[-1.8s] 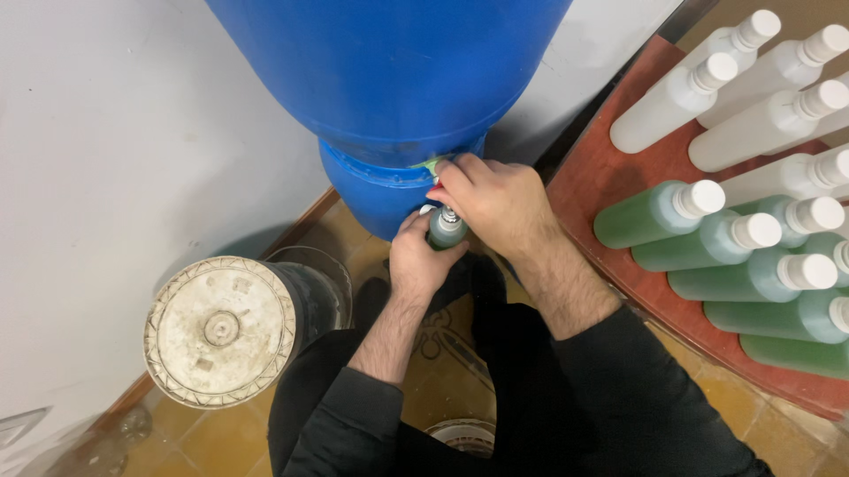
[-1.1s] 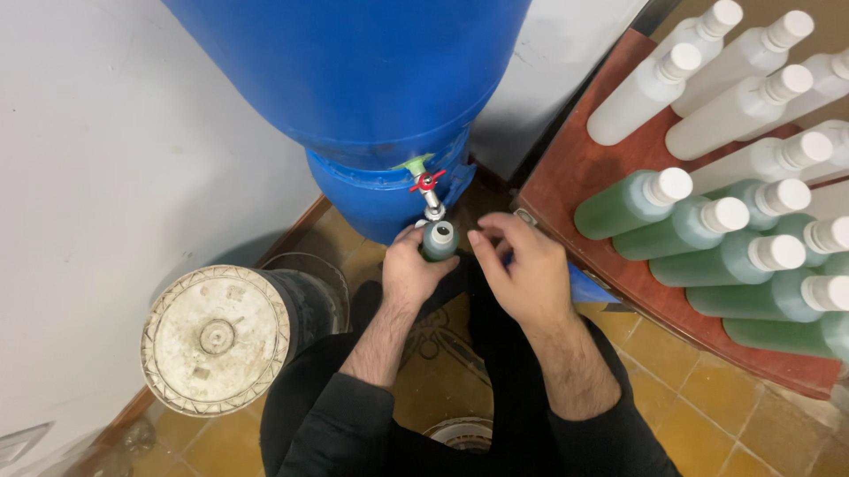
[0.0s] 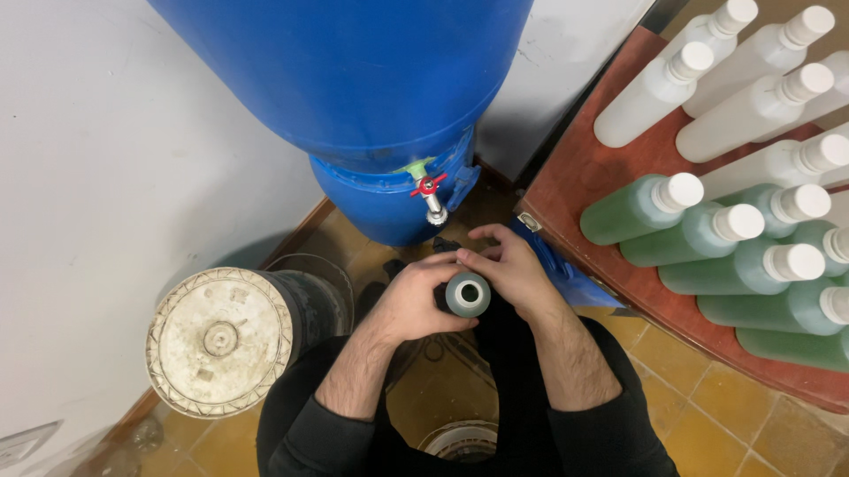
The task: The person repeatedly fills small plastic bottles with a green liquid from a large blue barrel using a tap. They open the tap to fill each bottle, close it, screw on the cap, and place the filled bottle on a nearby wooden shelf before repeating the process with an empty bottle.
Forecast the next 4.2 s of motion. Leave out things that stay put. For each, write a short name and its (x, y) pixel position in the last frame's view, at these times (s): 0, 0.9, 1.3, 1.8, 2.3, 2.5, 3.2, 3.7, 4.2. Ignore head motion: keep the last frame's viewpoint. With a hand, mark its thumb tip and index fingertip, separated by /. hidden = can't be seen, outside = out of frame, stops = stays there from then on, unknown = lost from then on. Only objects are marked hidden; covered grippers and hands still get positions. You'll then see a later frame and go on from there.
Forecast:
small translucent plastic bottle: (467, 297) (451, 273) (450, 266) (452, 270) (459, 269) (469, 271) outside (752, 167) (717, 182)
white screw cap: hidden (465, 263) (463, 257) (463, 263) (474, 258) (486, 263) outside (817, 127) (749, 166)
left hand: (479, 328)/(480, 278) (470, 304)/(462, 259) (465, 297)/(458, 253) (467, 297)/(460, 257) (484, 294)/(460, 257) (487, 292)/(466, 257) (513, 305)/(494, 279) (505, 282)/(485, 287) (501, 281)/(473, 292)
right hand: (456, 254)/(465, 239) (465, 274)/(458, 247) (461, 280)/(473, 238) (456, 278)/(458, 237) (463, 270)/(477, 227) (472, 273)/(475, 237) outside (746, 153)/(776, 104) (700, 188)/(717, 140)

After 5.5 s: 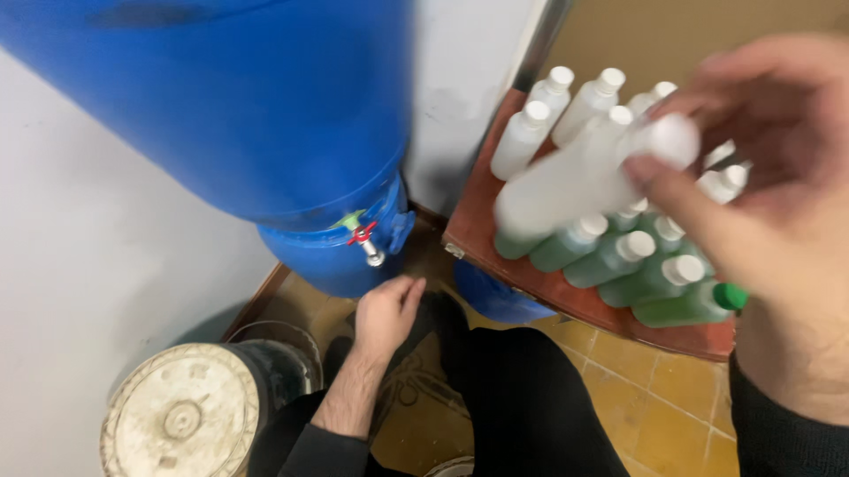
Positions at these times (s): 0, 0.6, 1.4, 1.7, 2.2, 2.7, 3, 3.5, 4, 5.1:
small translucent plastic bottle: (577, 183) (428, 303) (425, 308) (425, 309) (407, 316) (424, 296) (421, 309) (389, 297) (383, 288) (382, 283)
white screw cap: (670, 140) (443, 283) (442, 294) (440, 295) (439, 289) hidden hidden hidden hidden hidden
left hand: (424, 285)/(413, 306) (447, 322)/(432, 284) (448, 336)/(438, 289) (448, 338)/(440, 292) (421, 348)/(437, 306) (446, 334)/(434, 292) (441, 333)/(429, 290) (416, 310)/(390, 285) (408, 294)/(381, 273) (405, 294)/(379, 270)
right hand: (622, 155)/(706, 70) (434, 286)/(442, 256) (445, 309)/(428, 265) (443, 307)/(419, 273) (444, 301)/(430, 268) (427, 313)/(425, 250) (424, 320)/(419, 261) (352, 252)/(374, 219) (333, 244)/(362, 215) (319, 240)/(390, 247)

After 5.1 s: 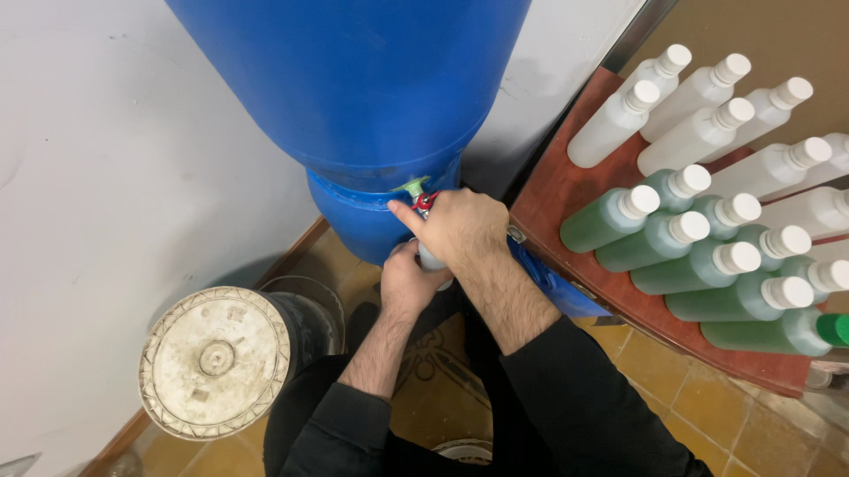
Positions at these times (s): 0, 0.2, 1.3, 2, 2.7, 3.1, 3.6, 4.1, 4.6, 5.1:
right hand: (385, 206)/(450, 223) (392, 208)/(444, 224) (407, 213)/(445, 215) (414, 214)/(443, 211) (464, 281)/(479, 291) (475, 289)/(474, 286) (465, 284)/(468, 275) (458, 290)/(464, 277) stops

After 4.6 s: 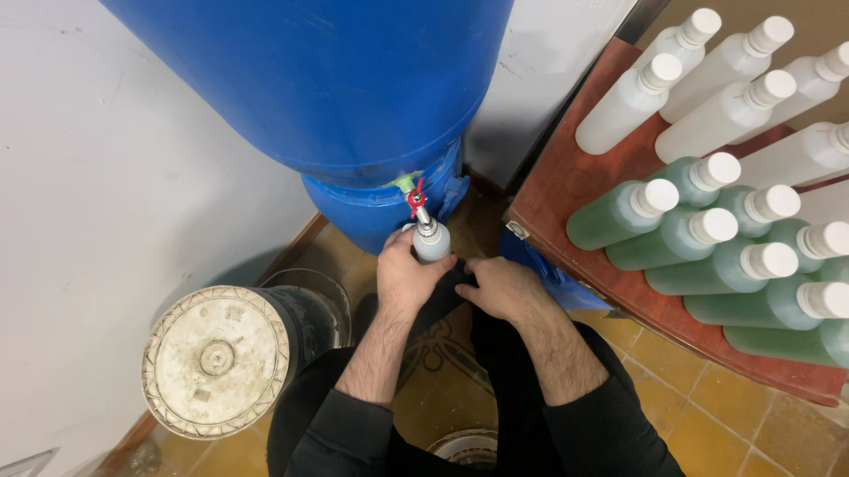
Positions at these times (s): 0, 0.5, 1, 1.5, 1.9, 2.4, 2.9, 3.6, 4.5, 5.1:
right hand: (459, 288)/(466, 271) (459, 288)/(467, 271) (458, 291)/(468, 273) (443, 282)/(467, 275) (441, 273)/(465, 279) (441, 277)/(466, 277) (490, 293)/(469, 278) (469, 287)/(471, 272) (421, 202)/(407, 182) (411, 215)/(405, 184)

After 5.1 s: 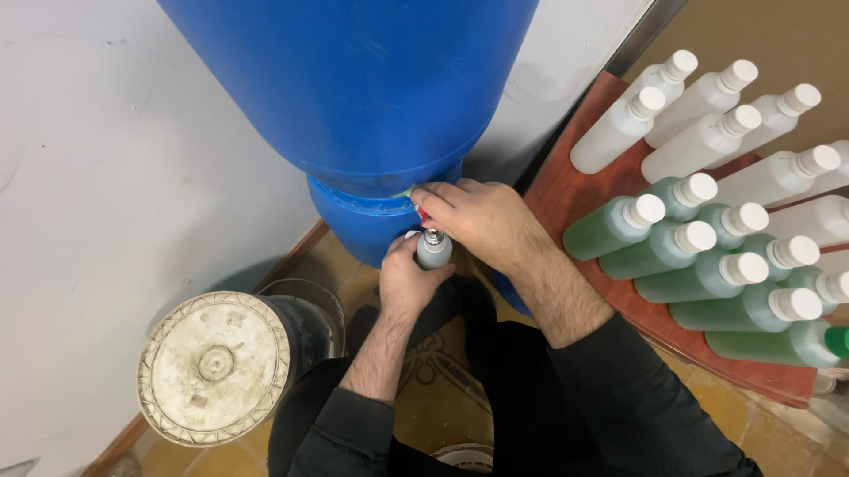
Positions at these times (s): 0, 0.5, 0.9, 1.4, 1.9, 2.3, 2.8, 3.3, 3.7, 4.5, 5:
right hand: (420, 223)/(416, 194) (421, 226)/(416, 196) (422, 224)/(424, 201) (421, 221)/(424, 206) (420, 223)/(425, 206) (420, 224)/(423, 203) (422, 223)/(422, 199) (423, 224)/(426, 199) (422, 225)/(429, 205) (415, 218)/(442, 215) (439, 243)/(452, 234)

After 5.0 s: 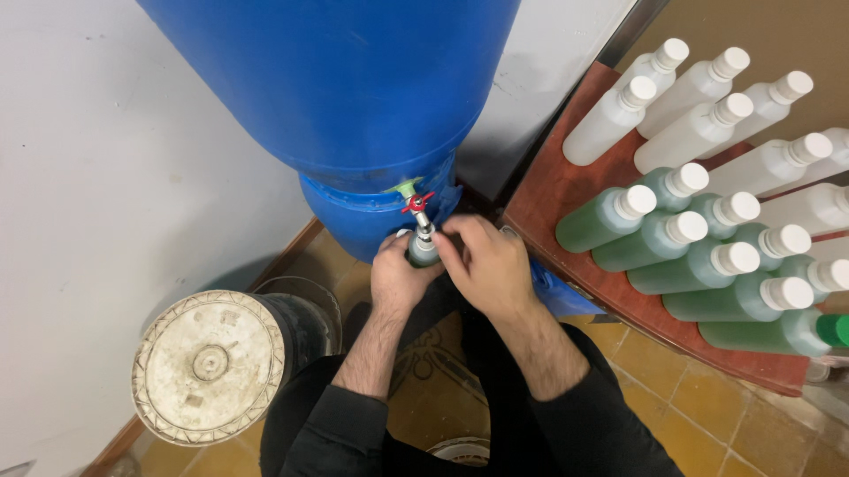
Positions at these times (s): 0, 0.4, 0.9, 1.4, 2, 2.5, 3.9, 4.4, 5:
small translucent plastic bottle: (422, 250) (436, 262) (459, 298) (444, 326) (441, 315) (441, 299) (450, 287) (451, 285) (461, 284)
white screw cap: (402, 233) (416, 245) (455, 267) (451, 293) (466, 278) (463, 290) (458, 281) (463, 278) (477, 274)
left hand: (447, 267)/(420, 236) (452, 281)/(432, 248) (472, 329)/(469, 282) (450, 364)/(460, 313) (452, 351)/(459, 299) (456, 330)/(456, 283) (461, 315)/(461, 269) (463, 309)/(460, 267) (475, 306)/(464, 268)
right hand: (433, 237)/(446, 229) (463, 273)/(466, 268) (488, 273)/(477, 269) (461, 311)/(442, 272) (468, 292)/(462, 267) (465, 302)/(464, 273) (458, 299)/(466, 254) (456, 289)/(462, 266) (466, 286)/(475, 257)

